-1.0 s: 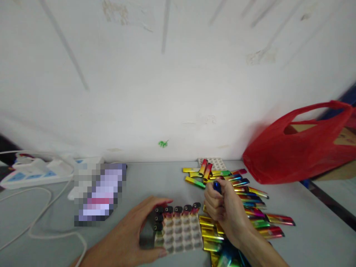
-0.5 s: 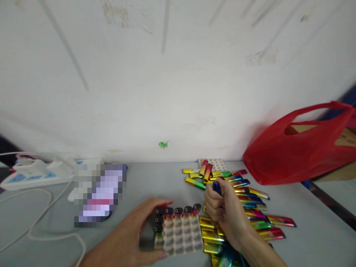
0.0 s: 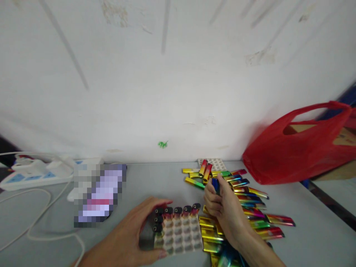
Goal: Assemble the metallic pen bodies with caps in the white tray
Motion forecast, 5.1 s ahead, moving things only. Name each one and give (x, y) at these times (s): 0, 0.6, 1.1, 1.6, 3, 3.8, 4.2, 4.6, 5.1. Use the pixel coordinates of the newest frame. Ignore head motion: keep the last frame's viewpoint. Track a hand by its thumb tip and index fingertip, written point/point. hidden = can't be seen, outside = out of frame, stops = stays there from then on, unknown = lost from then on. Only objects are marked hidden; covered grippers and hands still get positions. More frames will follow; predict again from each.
white grid tray: (179, 234) (170, 229) (171, 226) (171, 227) (180, 235) (180, 233) (180, 231) (178, 227) (178, 226)
blue and gold metallic pen body: (216, 186) (176, 238) (159, 247) hidden (157, 241) (158, 238) (158, 237) (158, 230) (157, 231)
red and gold metallic pen body: hidden hidden (217, 214) (217, 214) (212, 211) (210, 179) (209, 174) (213, 182) (209, 191)
left hand: (163, 254)/(172, 205) outside/(172, 206) (168, 264)/(174, 208) (166, 264)/(174, 207) outside/(172, 205) (166, 261)/(174, 205) (166, 258)/(173, 205) (163, 249)/(171, 204) (165, 250)/(171, 205)
right hand: (214, 174)/(213, 192) (175, 251)/(171, 230) (160, 261)/(160, 251) (162, 241)/(169, 243) (208, 211)/(214, 214) (211, 175)/(209, 174) (204, 177)/(203, 184) (213, 174)/(207, 187) (208, 174)/(206, 195)

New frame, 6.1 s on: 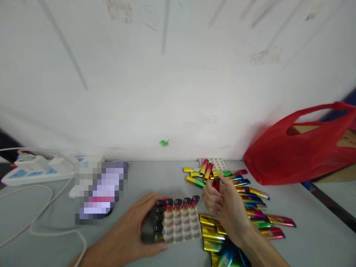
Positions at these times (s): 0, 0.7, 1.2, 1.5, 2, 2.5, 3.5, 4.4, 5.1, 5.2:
red and gold metallic pen body: (216, 185) (218, 186) (178, 244) (170, 251) (158, 251) (157, 242) stops
red and gold metallic pen body: (209, 171) (209, 171) (209, 171) (209, 171) (209, 171) (209, 171) (209, 170) (215, 166) (221, 179) (221, 179)
right hand: (213, 176)/(218, 194) (219, 173)/(212, 185) (173, 265)/(171, 242) outside/(159, 253) (164, 256)/(156, 246) (164, 249)/(157, 236) (214, 185)/(205, 172) (225, 167)/(223, 172) (222, 169)/(215, 176) (222, 169)/(215, 176)

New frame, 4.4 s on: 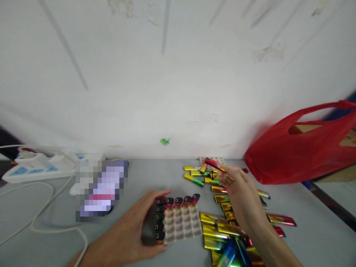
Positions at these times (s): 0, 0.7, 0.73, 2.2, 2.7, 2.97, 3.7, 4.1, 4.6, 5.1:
white grid tray: (180, 224) (180, 223) (180, 223) (180, 224) (179, 223) (179, 223) (175, 227) stops
red and gold metallic pen body: (216, 165) (222, 178) (222, 178) (216, 190) (215, 190) (217, 190) (184, 215) (175, 213) (172, 214) (169, 210)
right hand: (226, 166)/(224, 171) (223, 167)/(216, 174) (223, 168)/(216, 175) (211, 180)/(218, 203) (212, 180)/(218, 203) (212, 181)/(220, 202) (186, 222)/(182, 216) (181, 226)/(177, 215) (181, 226)/(173, 214) (180, 220)/(170, 206)

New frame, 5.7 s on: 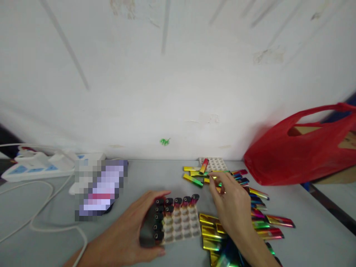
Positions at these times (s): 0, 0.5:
right hand: (212, 180)/(209, 177) (206, 184)/(198, 170)

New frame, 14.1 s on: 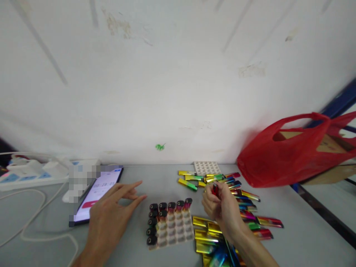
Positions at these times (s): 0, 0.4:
red and gold metallic pen body: (215, 191) (208, 194)
left hand: (144, 190)/(141, 183) (145, 191)/(145, 189)
right hand: (211, 180)/(217, 202) (208, 183)/(199, 186)

